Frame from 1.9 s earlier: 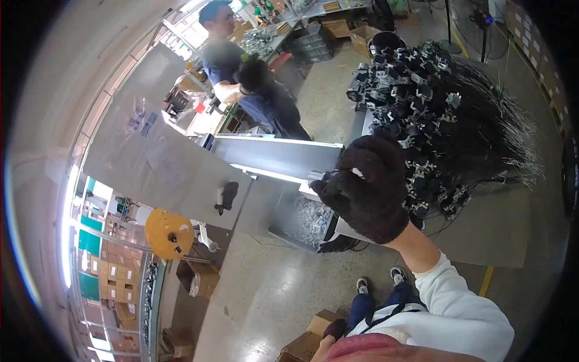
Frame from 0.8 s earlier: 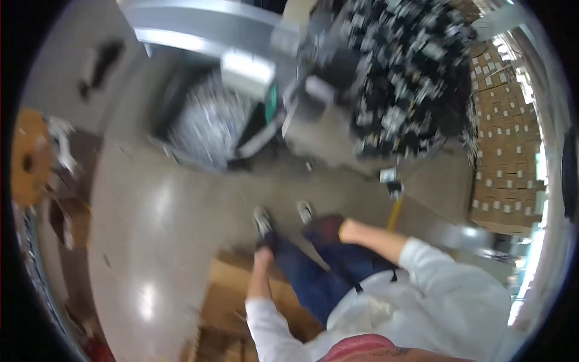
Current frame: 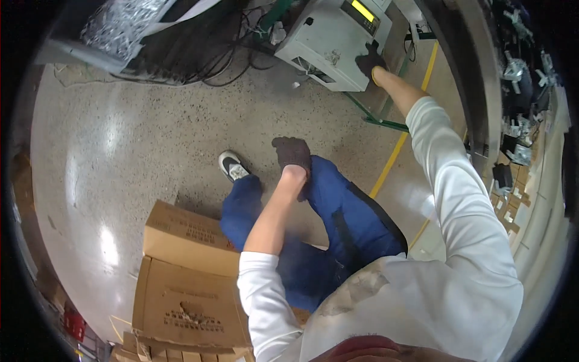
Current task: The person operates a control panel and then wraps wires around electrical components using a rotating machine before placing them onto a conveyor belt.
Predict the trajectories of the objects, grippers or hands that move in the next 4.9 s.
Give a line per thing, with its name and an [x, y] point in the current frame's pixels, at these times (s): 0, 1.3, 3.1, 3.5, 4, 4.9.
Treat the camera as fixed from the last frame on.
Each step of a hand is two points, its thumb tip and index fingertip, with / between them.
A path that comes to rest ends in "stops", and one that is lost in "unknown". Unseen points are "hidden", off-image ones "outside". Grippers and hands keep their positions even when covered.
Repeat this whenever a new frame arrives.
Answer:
left hand: [292, 160]/[292, 157] [269, 117]/[260, 113] [229, 108]/[220, 105] stops
right hand: [343, 63]/[352, 49] [389, 49]/[398, 53] [377, 65]/[384, 63] [327, 42]/[331, 30] [340, 39]/[330, 35] [325, 23]/[315, 22]

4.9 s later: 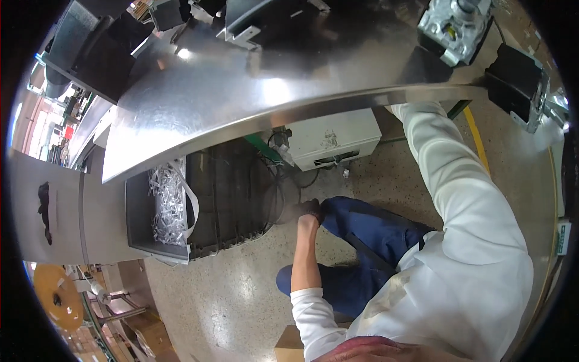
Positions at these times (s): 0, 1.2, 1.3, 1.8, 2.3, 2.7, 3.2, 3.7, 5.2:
left hand: [324, 206]/[316, 207] [321, 200]/[320, 198] [325, 196]/[324, 194] [314, 219]/[314, 218] [329, 219]/[328, 217] [351, 247]/[352, 242] [385, 234]/[385, 232] [411, 238]/[407, 237] [386, 236]/[384, 234]
right hand: [329, 80]/[324, 85] [371, 80]/[363, 69] [358, 77]/[347, 66] [338, 90]/[347, 86] [358, 107]/[350, 90] [378, 191]/[361, 172] [376, 162]/[365, 148] [370, 149]/[351, 123] [366, 141]/[345, 121]

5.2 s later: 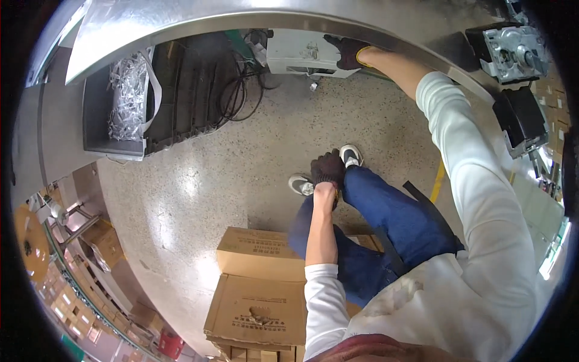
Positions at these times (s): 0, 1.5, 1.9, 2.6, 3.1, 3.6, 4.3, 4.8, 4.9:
left hand: [337, 160]/[336, 157] [299, 120]/[294, 118] [292, 120]/[288, 121] [290, 114]/[288, 112] [292, 110]/[289, 109] [296, 109]/[290, 107] [300, 108]/[297, 105] [296, 107]/[293, 104] [295, 109]/[292, 106]
right hand: [342, 66]/[327, 41] [343, 6]/outside [343, 6]/outside [341, 10]/outside [340, 9]/outside unknown

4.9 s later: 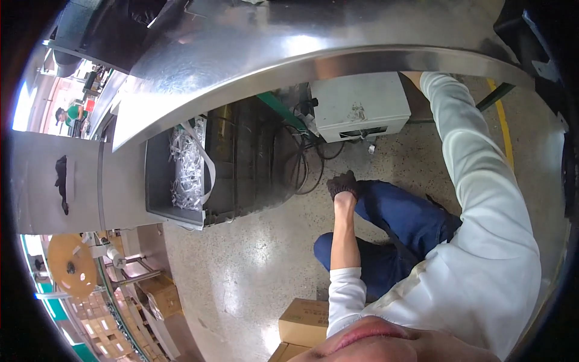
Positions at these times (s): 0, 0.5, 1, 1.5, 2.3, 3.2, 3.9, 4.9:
left hand: [353, 182]/[351, 180] [353, 190]/[350, 188] [351, 196]/[349, 192] [351, 193]/[350, 189] [351, 194]/[349, 190] [378, 214]/[378, 214] outside unknown
right hand: [374, 66]/[366, 45] [370, 64]/[366, 49] [370, 62]/[369, 50] [370, 64]/[366, 48] [370, 65]/[373, 60] [406, 162]/[405, 157] outside unknown

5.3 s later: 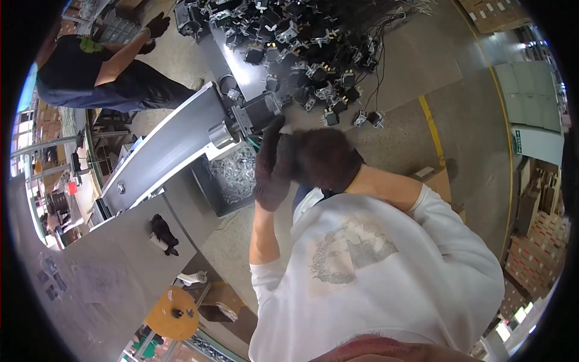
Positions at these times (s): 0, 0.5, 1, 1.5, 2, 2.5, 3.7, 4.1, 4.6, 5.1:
small black electrical component with long thin wire: [288, 156] [296, 135] [267, 196] [273, 166] [292, 162] [296, 163] [298, 144] [294, 137] [295, 142] [290, 153]
left hand: [285, 142]/[284, 125] [295, 168]/[295, 162] [256, 235]/[257, 240] [284, 217]/[284, 222] [303, 215]/[304, 222] [304, 208]/[307, 214] [300, 181]/[307, 182] [298, 172]/[305, 175] [306, 184]/[312, 186] [304, 192]/[309, 195]
right hand: [289, 158]/[289, 144] [317, 132]/[308, 127] [297, 109]/[290, 123] [257, 89]/[257, 86] [254, 85]/[249, 75] [261, 75]/[245, 74] [257, 77]/[250, 76] [251, 56]/[243, 55] [241, 61]/[241, 52] [248, 81]/[244, 75]

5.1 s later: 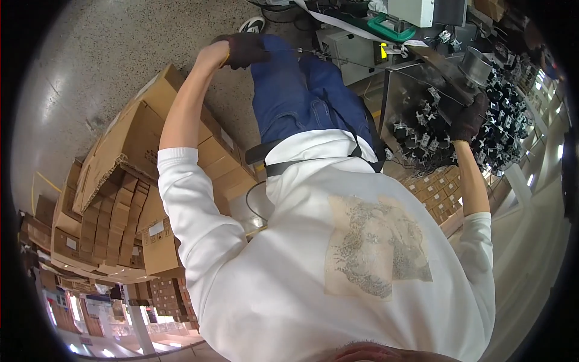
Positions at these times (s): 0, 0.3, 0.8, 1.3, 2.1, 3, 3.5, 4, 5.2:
small black electrical component with long thin wire: [371, 67] [367, 63] [373, 65] [373, 69] [389, 64] [371, 74] outside [214, 61] [479, 65]
left hand: [269, 55]/[254, 60] [269, 50]/[261, 47] [271, 53]/[261, 51] [263, 62]/[252, 60] [252, 44]/[242, 43] [185, 69]/[181, 70] [76, 144]/[85, 135] [72, 210]/[79, 201] [441, 46]/[435, 41]
right hand: [473, 95]/[473, 89] [473, 96]/[477, 89] [475, 96]/[475, 90] [466, 98]/[471, 87] [483, 94]/[480, 88] [495, 148]/[492, 131] [491, 59]/[478, 40] [431, 43]/[396, 28] [469, 127]/[462, 112]

